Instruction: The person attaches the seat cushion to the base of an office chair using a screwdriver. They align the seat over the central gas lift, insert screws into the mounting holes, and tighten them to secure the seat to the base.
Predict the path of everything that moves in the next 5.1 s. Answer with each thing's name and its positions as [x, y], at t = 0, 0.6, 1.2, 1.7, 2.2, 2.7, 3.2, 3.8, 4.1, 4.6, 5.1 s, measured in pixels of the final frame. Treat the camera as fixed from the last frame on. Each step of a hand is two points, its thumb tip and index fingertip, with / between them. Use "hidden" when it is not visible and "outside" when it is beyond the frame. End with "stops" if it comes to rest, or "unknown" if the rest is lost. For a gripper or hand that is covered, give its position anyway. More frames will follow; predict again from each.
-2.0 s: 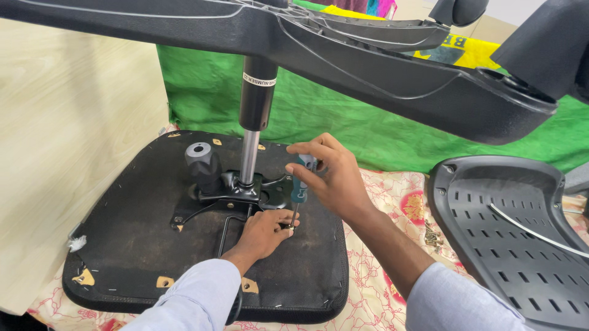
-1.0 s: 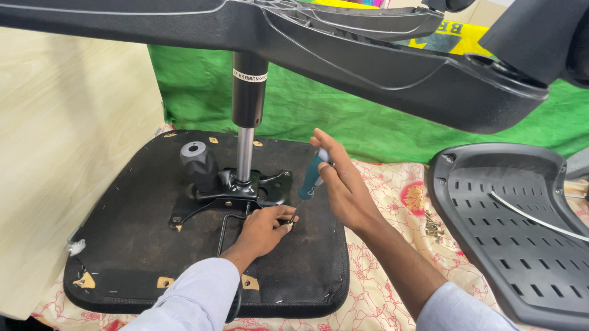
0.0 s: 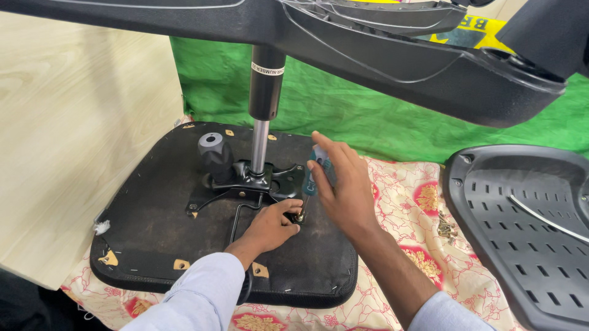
teal and grey screwdriver: [310, 182] [310, 183] [324, 186] [318, 190] [322, 190] [319, 187] [319, 186] [319, 181] [319, 179] [326, 173] [325, 177]
left hand: [297, 229]/[300, 202] [294, 229]/[298, 202] [294, 230]/[298, 203] [294, 229]/[297, 203] [294, 229]/[296, 203] [294, 230]/[298, 204] [295, 229]/[298, 204] [295, 229]/[298, 203] [321, 197]/[311, 179] [328, 191]/[325, 162] [328, 194]/[325, 172]
right hand: [313, 165]/[316, 136] [316, 159]/[316, 132] [336, 167]/[342, 143] [314, 170]/[320, 150] [322, 165]/[327, 148] [323, 162]/[323, 137] [318, 162]/[326, 144] [324, 155]/[322, 132] [316, 151]/[321, 136] [337, 165]/[339, 130] [333, 166]/[336, 137]

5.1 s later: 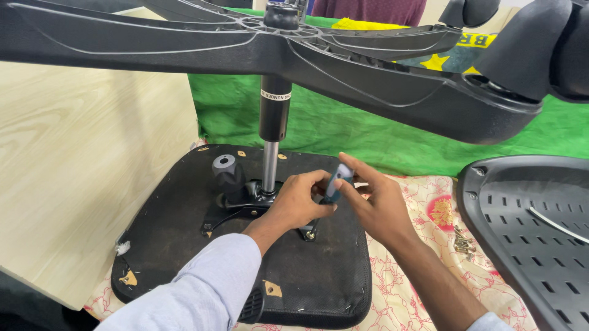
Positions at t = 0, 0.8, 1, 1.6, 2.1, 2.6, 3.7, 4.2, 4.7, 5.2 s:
left hand: [336, 210]/[333, 188] [349, 219]/[339, 183] [346, 220]/[343, 175] [352, 212]/[339, 189] [340, 211]/[331, 182] [335, 210]/[320, 195] [325, 210]/[329, 180] [298, 250]/[306, 214] [298, 254]/[304, 219] [298, 253]/[305, 220]
right hand: [339, 183]/[341, 155] [339, 198]/[342, 168] [344, 196]/[343, 168] [333, 191]/[342, 175] [332, 185]/[333, 162] [326, 176]/[330, 156] [330, 177]/[328, 159] [324, 182]/[324, 162] [327, 171]/[331, 142] [333, 165]/[336, 142]

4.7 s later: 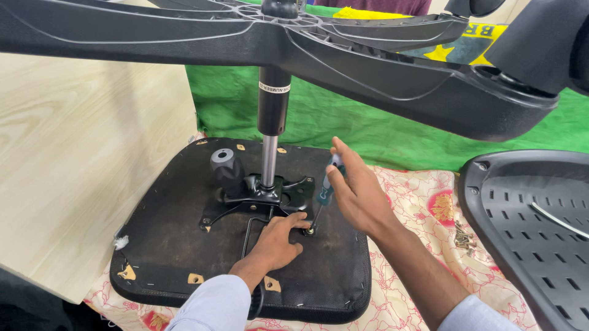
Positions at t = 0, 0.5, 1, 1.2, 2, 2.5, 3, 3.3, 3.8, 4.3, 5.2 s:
right hand: [327, 166]/[331, 137] [332, 160]/[336, 136] [327, 158]/[325, 135] [321, 164]/[324, 148] [331, 170]/[333, 148] [326, 167]/[324, 156] [323, 170]/[324, 157] [325, 169]/[322, 151] [319, 173]/[323, 162] [324, 172]/[328, 162] [323, 176]/[330, 165]

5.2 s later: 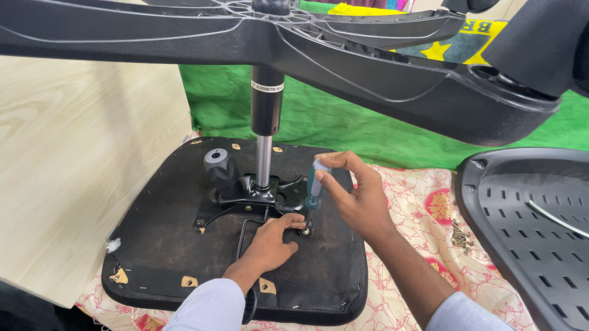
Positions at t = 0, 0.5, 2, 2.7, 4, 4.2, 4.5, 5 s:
teal and grey screwdriver: [313, 194] [317, 196] [320, 190] [316, 187] [318, 181] [316, 182] [312, 185] [317, 181]
left hand: [294, 249]/[301, 218] [292, 248]/[300, 218] [331, 205]/[321, 183] [342, 191]/[333, 174] [338, 197]/[319, 178] [333, 196]/[313, 173] [325, 202]/[311, 157] [326, 197]/[329, 176]
right hand: [319, 175]/[326, 163] [317, 175]/[328, 162] [328, 181]/[321, 154] [305, 184]/[323, 172] [311, 169]/[338, 167] [312, 170]/[322, 155] [314, 171]/[312, 153] [312, 159]/[329, 158]

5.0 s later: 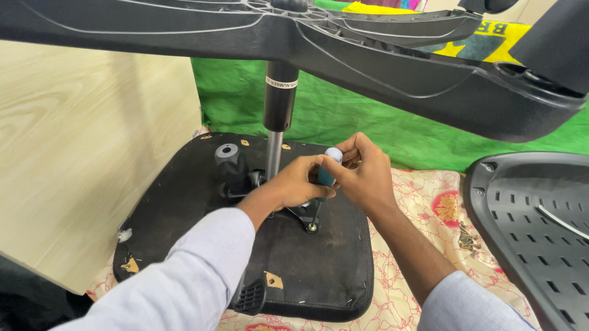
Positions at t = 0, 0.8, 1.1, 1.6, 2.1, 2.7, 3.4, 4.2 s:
teal and grey screwdriver: [325, 179] [329, 180] [329, 181] [323, 181] [311, 174] [313, 176] [320, 174] [315, 177]
brass mounting screw: [313, 227] [314, 228] [313, 226] [310, 224] [308, 222] [307, 220] [306, 217] hidden
left hand: [333, 196]/[336, 175] [347, 196]/[349, 183] [346, 181]/[332, 177] [345, 178]/[335, 181] [326, 192]/[327, 179] [336, 176]/[325, 173] [335, 190]/[332, 175] [336, 175]/[328, 185]
right hand: [322, 158]/[338, 157] [316, 168]/[329, 158] [316, 169]/[331, 158] [310, 171]/[323, 168] [292, 158]/[311, 165] [293, 162]/[316, 170] [307, 154]/[330, 163] [300, 160]/[315, 179]

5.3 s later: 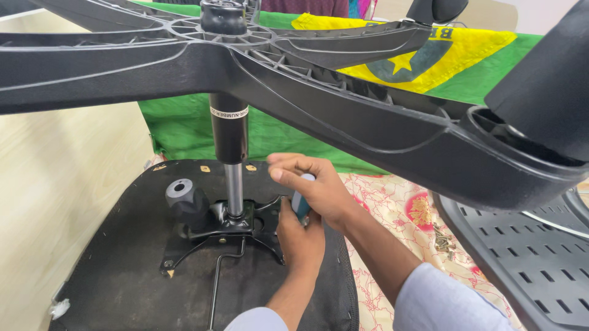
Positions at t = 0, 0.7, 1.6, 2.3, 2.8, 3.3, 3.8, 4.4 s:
teal and grey screwdriver: [301, 204] [288, 210] [294, 216] [287, 210] [301, 211] [282, 212] [299, 215] [286, 214]
left hand: [317, 204]/[301, 194] [318, 223]/[314, 205] [320, 214]/[307, 217] [310, 229]/[301, 215] [322, 236]/[321, 219] [306, 219]/[296, 214] [328, 221]/[314, 215] [316, 216]/[310, 212]
right hand: [278, 175]/[277, 173] [279, 159]/[282, 189] [278, 159]/[303, 194] [253, 165]/[274, 203] [309, 147]/[308, 184] [267, 163]/[264, 185] [281, 194]/[274, 194] [280, 174]/[274, 173]

